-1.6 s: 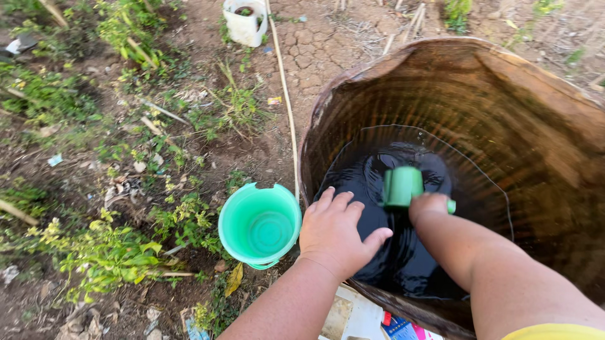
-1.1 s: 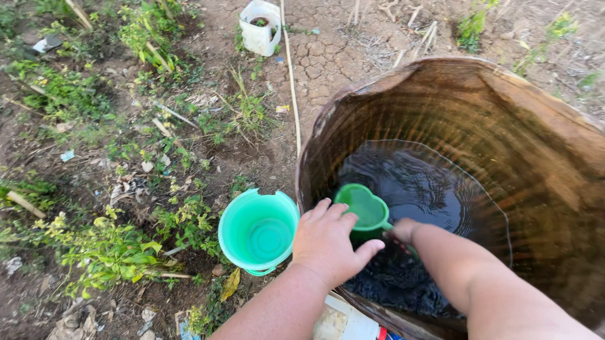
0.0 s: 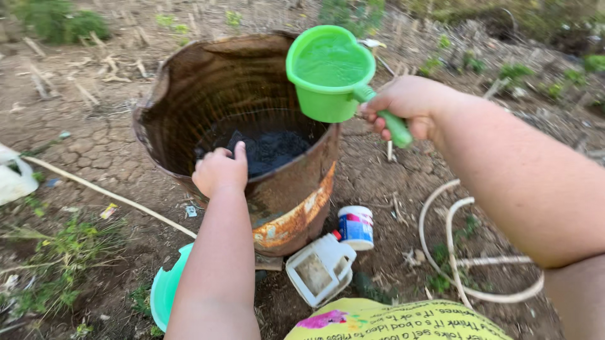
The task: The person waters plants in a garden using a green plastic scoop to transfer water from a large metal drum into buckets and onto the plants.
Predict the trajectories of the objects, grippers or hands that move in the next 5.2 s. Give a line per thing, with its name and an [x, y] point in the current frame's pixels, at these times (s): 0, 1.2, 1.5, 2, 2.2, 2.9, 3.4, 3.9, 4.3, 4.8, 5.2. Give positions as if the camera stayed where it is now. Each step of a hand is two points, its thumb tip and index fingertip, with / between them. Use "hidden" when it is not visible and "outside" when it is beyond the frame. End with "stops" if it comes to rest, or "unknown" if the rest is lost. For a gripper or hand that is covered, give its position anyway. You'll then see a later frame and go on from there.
green plastic scoop: [332, 74] [215, 276] [161, 270] [143, 238] [143, 231] [73, 242] [180, 131] [232, 120] [223, 117] [247, 154] [219, 158]
left hand: [242, 144]/[228, 156] outside [138, 333]/[151, 325] outside outside outside outside/[52, 333] [118, 197]/[118, 193] [161, 138]/[131, 127] [159, 150]/[145, 126] [158, 148]/[145, 125]
right hand: [362, 110]/[366, 113] [272, 300]/[272, 296] [216, 291]/[220, 275] [201, 263]/[198, 249] [203, 256]/[197, 245] [168, 249]/[152, 240] [231, 146]/[227, 126] [256, 133]/[261, 127] [247, 129]/[248, 124] [260, 166]/[264, 164] [238, 162]/[246, 167]

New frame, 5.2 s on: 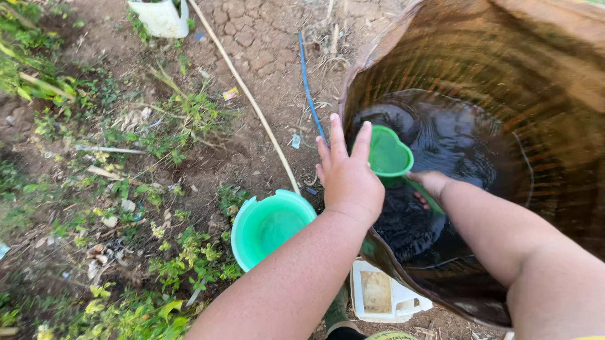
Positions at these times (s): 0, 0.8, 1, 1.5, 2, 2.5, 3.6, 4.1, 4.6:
green plastic scoop: [387, 154] [419, 115] [337, 144] [291, 170] [264, 194] [280, 172] [427, 162] [386, 129] [444, 110]
left hand: [366, 168]/[370, 125] [253, 194]/[234, 181] [169, 243]/[173, 235] [118, 316]/[140, 311] [136, 291]/[154, 283] [173, 211]/[169, 201] [409, 162]/[388, 121] [408, 164]/[390, 122] [401, 163]/[378, 114]
right hand: [407, 176]/[410, 187] [473, 208]/[471, 208] [404, 257]/[408, 251] [352, 276]/[379, 241] [340, 287]/[342, 269] [380, 269]/[378, 251] [419, 180]/[425, 181] [401, 158]/[407, 169] [470, 172]/[473, 170]

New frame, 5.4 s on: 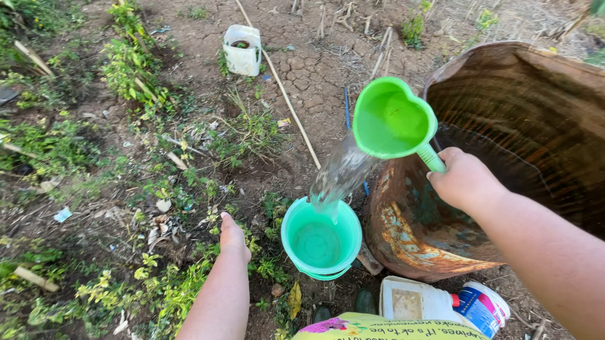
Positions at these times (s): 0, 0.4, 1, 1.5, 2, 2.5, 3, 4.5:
green plastic scoop: [393, 119] [379, 134] [357, 150] [528, 59] [526, 145] [440, 176] [452, 131] [379, 151]
left hand: [223, 213]/[226, 220] [218, 232]/[223, 240] [261, 180]/[262, 186] [421, 108]/[403, 93] [479, 128]/[465, 102] [476, 129]/[466, 104] [481, 126]/[469, 101] [228, 209]/[227, 213]
right hand: [432, 175]/[440, 163] [415, 191]/[425, 180] [409, 201]/[406, 188] [557, 129]/[565, 119] [526, 166]/[533, 163] [446, 196]/[450, 198] [464, 165]/[470, 164] [410, 197]/[421, 190]

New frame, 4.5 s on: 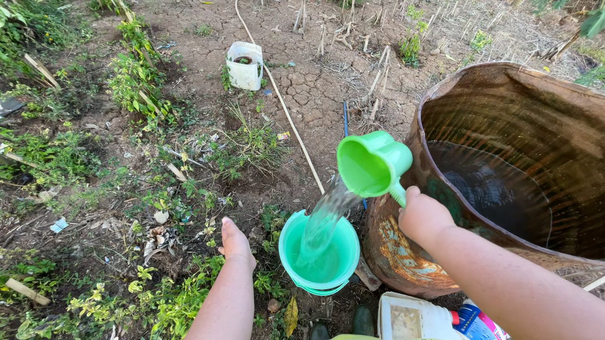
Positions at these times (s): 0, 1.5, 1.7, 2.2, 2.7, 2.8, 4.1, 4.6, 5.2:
green plastic scoop: [372, 165] [528, 115] [520, 148] [460, 202] [443, 158] [457, 144] [377, 161] [367, 166] [356, 169]
left hand: [224, 220]/[224, 225] [476, 137]/[463, 115] [482, 144]/[465, 120] [478, 143]/[461, 125] [480, 141]/[463, 123] [481, 142]/[463, 122] [231, 212]/[228, 215] [232, 217]/[231, 220] [267, 178]/[265, 181]
right hand: [403, 211]/[414, 204] [551, 155]/[555, 151] [536, 172]/[537, 173] [458, 218]/[465, 220] [456, 182]/[460, 186] [470, 174]/[475, 175] [411, 213]/[414, 204] [406, 218]/[407, 208] [416, 222]/[410, 206]

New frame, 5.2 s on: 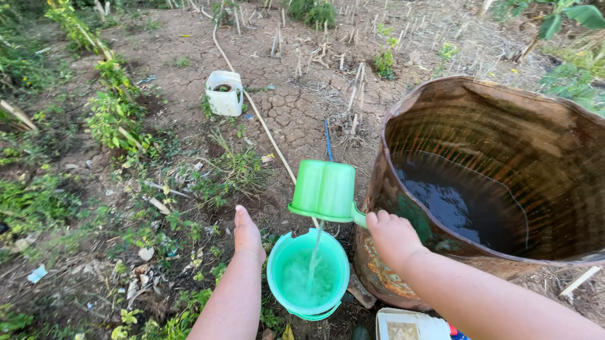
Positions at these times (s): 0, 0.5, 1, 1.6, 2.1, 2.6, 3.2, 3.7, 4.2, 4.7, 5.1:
green plastic scoop: [323, 191] [471, 108] [484, 180] [411, 194] [443, 151] [446, 119] [345, 168] [336, 174] [323, 186] [464, 92] [489, 156]
left hand: [238, 207]/[239, 209] [404, 151]/[389, 127] [438, 160]/[424, 135] [437, 163]/[425, 137] [439, 160]/[426, 135] [356, 181]/[342, 174] [233, 234]/[239, 243] [230, 235]/[237, 245] [244, 214]/[249, 222] [379, 149]/[363, 130] [447, 164]/[433, 141]
right hand: [385, 238]/[378, 222] [500, 158]/[507, 151] [483, 194]/[489, 194] [422, 211]/[426, 219] [464, 180]/[466, 182] [484, 169]/[484, 167] [385, 212]/[391, 203] [383, 223]/[383, 212] [379, 233]/[373, 217] [506, 157]/[509, 146] [504, 179]/[510, 177]

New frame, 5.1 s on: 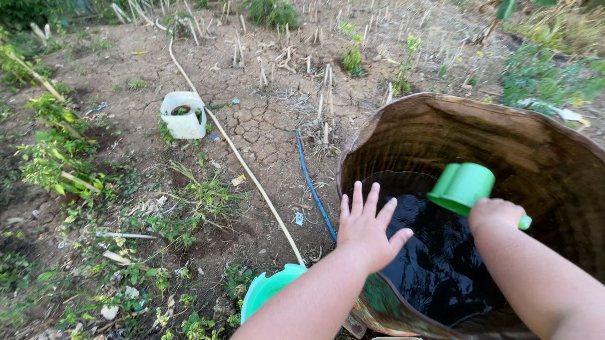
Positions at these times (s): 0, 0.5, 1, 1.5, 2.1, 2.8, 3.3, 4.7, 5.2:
green plastic scoop: [462, 188] [421, 238] [387, 205] [433, 184] [358, 215] [288, 263] [276, 266] [300, 290] [303, 310]
turquoise plastic bucket: [276, 299] [276, 299] [276, 299] [276, 299] [276, 299] [276, 299] [276, 299] [281, 318] [283, 315]
left hand: [411, 232]/[393, 197] [409, 228]/[390, 202] [411, 224]/[392, 197] [412, 235]/[399, 198] [240, 265]/[243, 257] [163, 338]/[182, 329] outside/[206, 329] outside [259, 328]/[261, 329]
right hand: [480, 216]/[487, 211] [415, 247]/[422, 246] [403, 233]/[410, 234] [459, 229]/[464, 224] [417, 287]/[419, 283] [334, 320]/[345, 304] [330, 328]/[328, 316] [322, 339]/[329, 324] outside

